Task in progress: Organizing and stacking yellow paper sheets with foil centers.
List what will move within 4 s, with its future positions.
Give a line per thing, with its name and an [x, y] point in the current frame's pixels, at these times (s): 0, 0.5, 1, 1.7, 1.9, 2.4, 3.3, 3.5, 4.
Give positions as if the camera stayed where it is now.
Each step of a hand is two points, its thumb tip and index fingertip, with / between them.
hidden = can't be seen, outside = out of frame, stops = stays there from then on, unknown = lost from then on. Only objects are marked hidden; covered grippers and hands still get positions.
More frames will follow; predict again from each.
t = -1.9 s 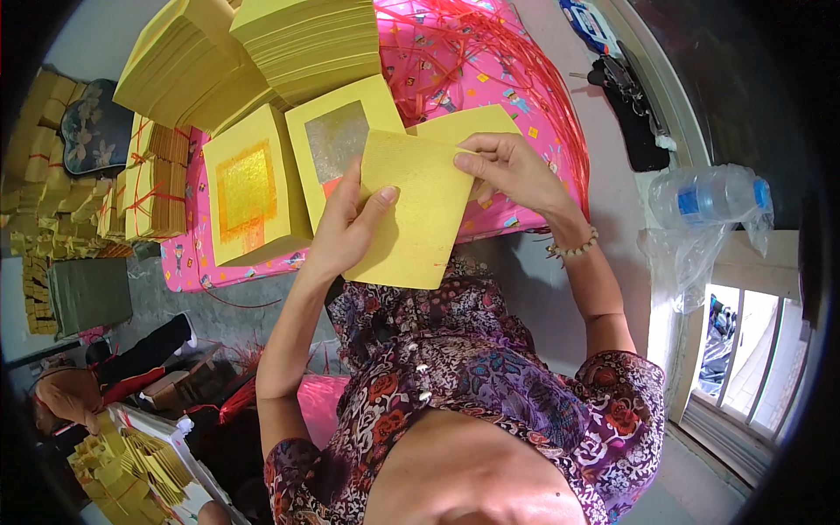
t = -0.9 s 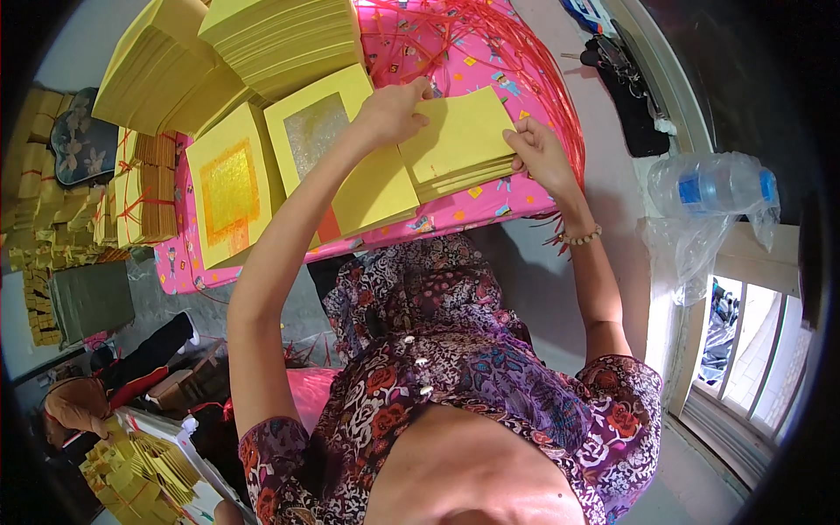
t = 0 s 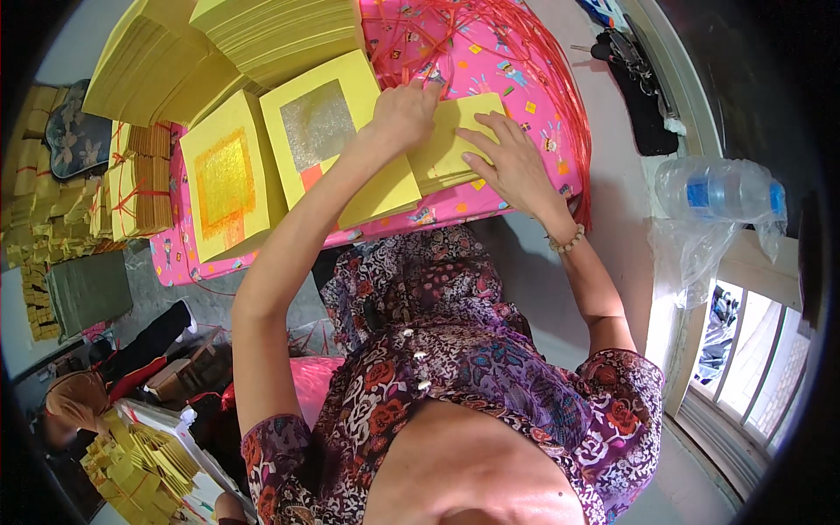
left hand: [427, 124]/[429, 92] [389, 119]/[395, 94] [333, 219]/[325, 197] [335, 231]/[323, 216] [332, 223]/[323, 219] [332, 218]/[321, 218] [326, 215]/[320, 210] [318, 207]/[311, 190] [281, 181]/[280, 179]
right hand: [471, 157]/[466, 129] [476, 145]/[469, 121] [432, 179]/[425, 152] [410, 192]/[414, 185] [409, 189]/[413, 184] [406, 187]/[412, 183] [402, 178]/[411, 173] [389, 163]/[400, 155] [424, 102]/[420, 85]

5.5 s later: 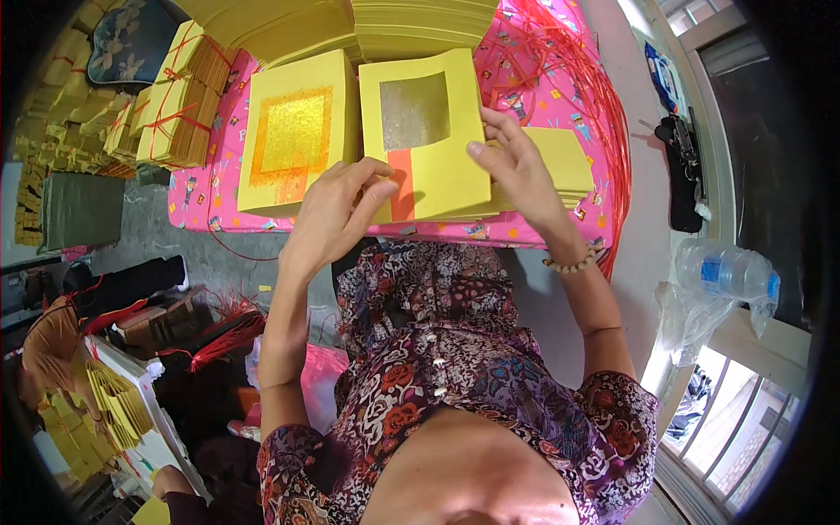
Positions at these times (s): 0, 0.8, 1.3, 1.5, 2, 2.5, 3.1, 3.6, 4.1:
left hand: [392, 187]/[384, 175] [414, 149]/[411, 135] [425, 139]/[427, 134] [436, 139]/[438, 133] [443, 140]/[444, 135] [447, 143]/[448, 139] stops
right hand: [470, 145]/[472, 116] [421, 191]/[440, 125] [453, 164]/[452, 121] [459, 160]/[454, 122] [464, 158]/[456, 126] [459, 163]/[457, 126] stops

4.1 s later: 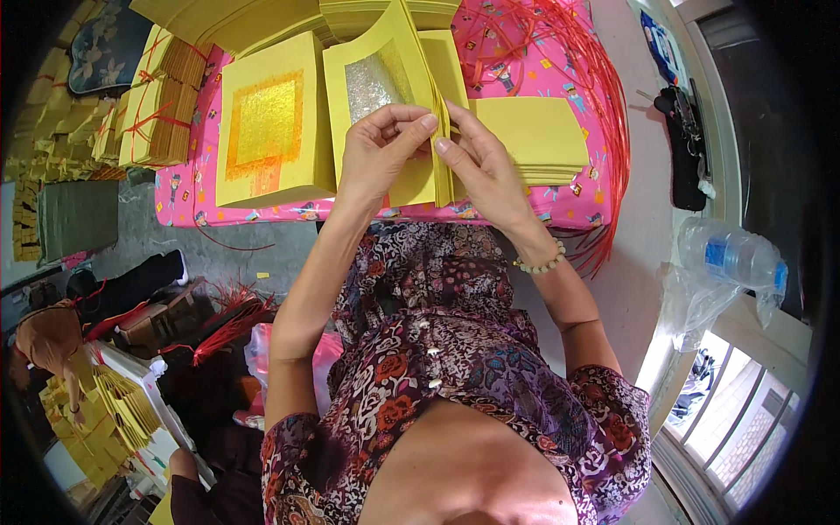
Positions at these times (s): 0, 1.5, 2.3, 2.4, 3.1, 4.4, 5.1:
yellow sheets with silver foil and orange strip: [396, 98] [398, 103] [380, 87] [380, 86] [394, 99] [394, 102] [398, 89]
left hand: [431, 121]/[430, 117] [405, 176]/[400, 119] [348, 126]/[355, 82] [352, 131]/[367, 92] [385, 156]/[392, 119] [387, 162]/[394, 121] [370, 147]/[388, 119]
right hand: [438, 141]/[433, 100] [450, 94]/[438, 82] [449, 176]/[452, 155] [449, 173]/[453, 156] [444, 191]/[450, 144] [440, 170]/[452, 148] [442, 150]/[446, 131]

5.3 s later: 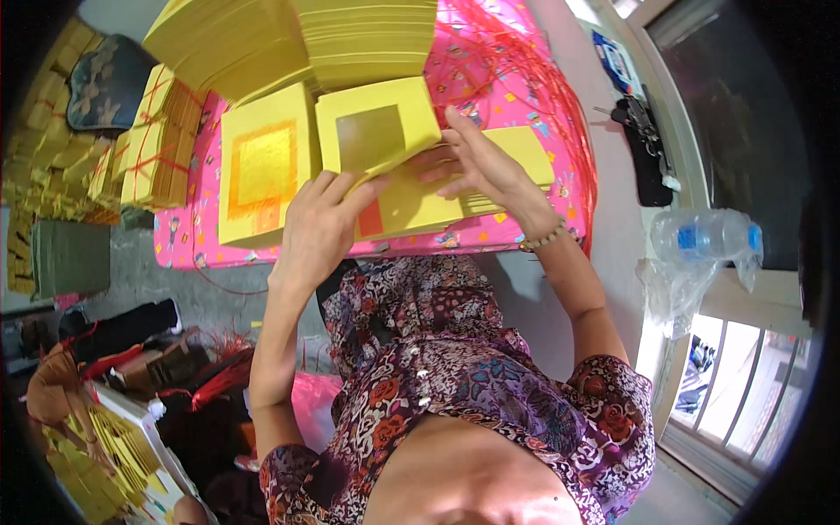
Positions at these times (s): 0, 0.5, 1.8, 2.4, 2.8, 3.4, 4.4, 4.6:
yellow sheets with silver foil and orange strip: [383, 131] [486, 121] [529, 78] stops
yellow sheets with silver foil and orange strip: hidden [380, 158] [380, 158] [380, 158] [382, 159] [381, 157] [371, 134] [367, 138]
left hand: [356, 207]/[383, 180] [376, 235]/[398, 218] [357, 235]/[353, 225] [354, 229]/[350, 226] [355, 230]/[351, 226] [368, 227]/[365, 212] [370, 173]/[369, 160] [385, 171]/[375, 150]
right hand: [447, 111]/[419, 142] [547, 127]/[532, 106] [417, 232]/[418, 205] [412, 218]/[416, 213] [410, 216]/[416, 212] [408, 211]/[416, 203] [374, 205]/[384, 130] [374, 215]/[384, 135]

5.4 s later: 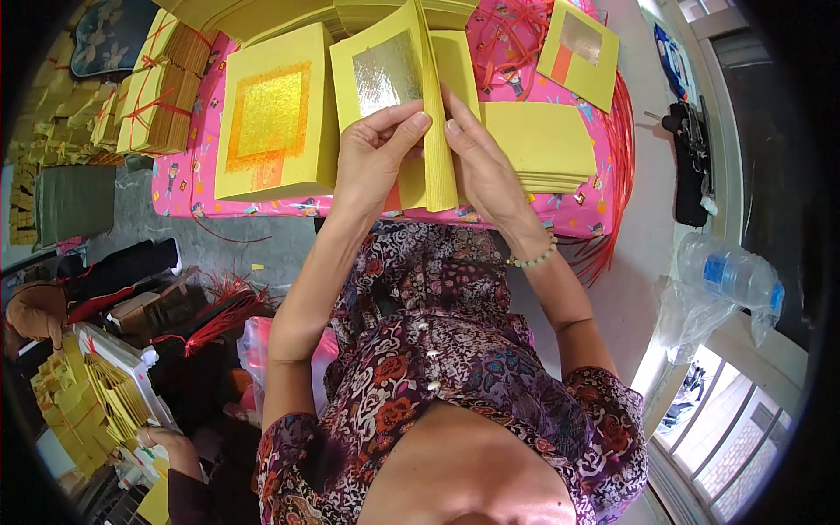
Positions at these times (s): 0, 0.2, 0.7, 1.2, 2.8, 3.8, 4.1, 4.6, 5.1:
yellow sheets with silver foil and orange strip: [407, 100] [402, 98] [404, 97] [405, 96] [279, 130] [384, 106] [362, 100] [369, 99] [369, 103]
yellow sheets with plain silver foil: hidden hidden hidden hidden [439, 109] [607, 53] [592, 52] [574, 52] [574, 52]
left hand: [427, 118]/[427, 104] [443, 118]/[444, 107] [460, 124]/[461, 112] [462, 127]/[462, 115] [198, 130]/[211, 118] [375, 87]/[374, 87] [337, 89]/[337, 85] [341, 98]/[342, 96] [340, 97]/[342, 93]
right hand: [451, 121]/[435, 90] [467, 121]/[441, 96] [483, 123]/[447, 101] [487, 125]/[450, 102] [483, 128]/[469, 101] [640, 77]/[637, 59] [622, 64]/[621, 52] [602, 68]/[601, 59] [602, 71]/[607, 68]

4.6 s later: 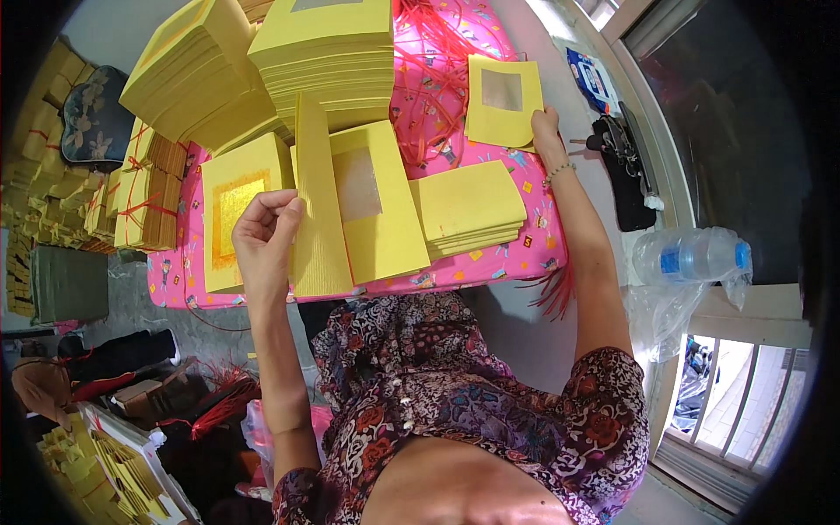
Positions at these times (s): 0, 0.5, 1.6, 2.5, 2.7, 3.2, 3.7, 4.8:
yellow sheets with silver foil and orange strip: [318, 199] [319, 202] hidden [302, 199] [302, 202] [355, 202] [317, 203] [250, 233]
yellow sheets with plain silver foil: [504, 102] [505, 102] [504, 95] [450, 165] [410, 206] hidden hidden hidden
right hand: [532, 109]/[530, 101] [533, 112]/[538, 107] [537, 96]/[542, 91] [508, 194]/[502, 165] [474, 214]/[464, 196] [404, 197]/[395, 182] [365, 187]/[357, 170] [329, 202]/[325, 180]

